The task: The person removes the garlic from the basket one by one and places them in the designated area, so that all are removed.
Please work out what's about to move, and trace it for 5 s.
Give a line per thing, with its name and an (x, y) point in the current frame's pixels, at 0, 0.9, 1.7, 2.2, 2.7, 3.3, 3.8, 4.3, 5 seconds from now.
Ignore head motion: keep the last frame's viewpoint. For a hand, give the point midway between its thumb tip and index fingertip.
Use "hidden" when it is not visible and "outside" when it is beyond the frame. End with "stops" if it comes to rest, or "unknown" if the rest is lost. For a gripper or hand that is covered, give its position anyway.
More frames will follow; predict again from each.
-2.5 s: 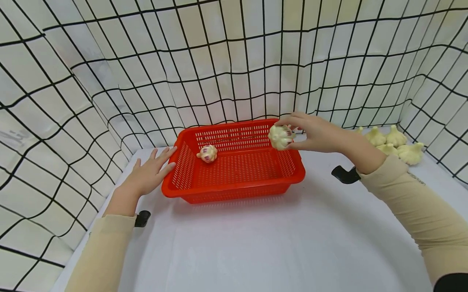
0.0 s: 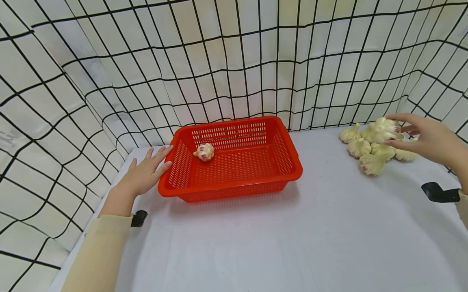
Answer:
white garlic bulb with purple marks: (385, 131) (414, 148) (406, 163) (405, 163) (398, 164) stops
right hand: (375, 131) (400, 147) (388, 162) (387, 162) (383, 161) (382, 163) (387, 162) (391, 149) (343, 129)

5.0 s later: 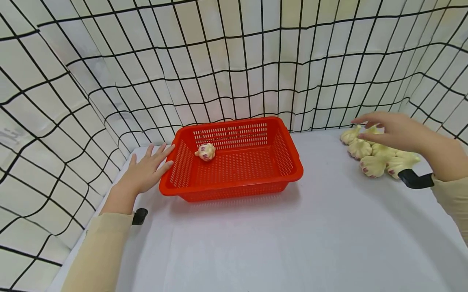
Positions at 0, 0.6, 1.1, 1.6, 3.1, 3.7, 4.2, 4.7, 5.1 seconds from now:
white garlic bulb with purple marks: (206, 152) (206, 152) (206, 152) (206, 152) (206, 152) (213, 152) (219, 151) (221, 151) (223, 146)
right hand: (344, 131) (289, 128) (254, 124) (228, 122) (194, 150) (202, 154) (208, 152) (211, 154) (214, 149)

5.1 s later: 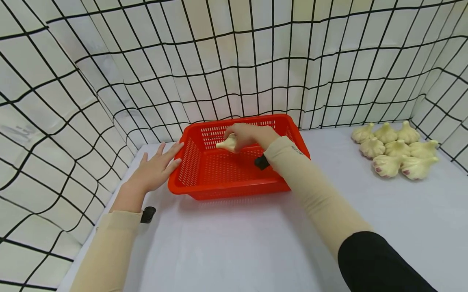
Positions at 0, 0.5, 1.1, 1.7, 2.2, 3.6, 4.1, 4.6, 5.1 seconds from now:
white garlic bulb with purple marks: (231, 144) (236, 141) (239, 140) (248, 137) (261, 134) (320, 142) (346, 141) (373, 141) (404, 140)
right hand: (222, 147) (227, 144) (230, 144) (239, 141) (251, 139) (309, 142) (334, 143) (362, 143) (392, 142)

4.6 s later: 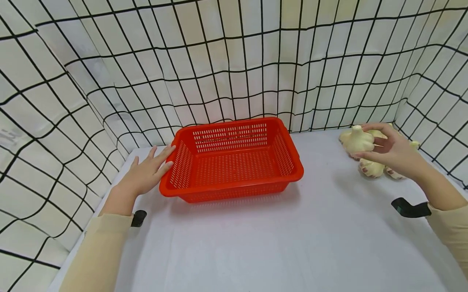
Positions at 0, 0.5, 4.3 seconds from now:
white garlic bulb with purple marks: (358, 142) (387, 141) hidden
right hand: (348, 144) (376, 143) unknown

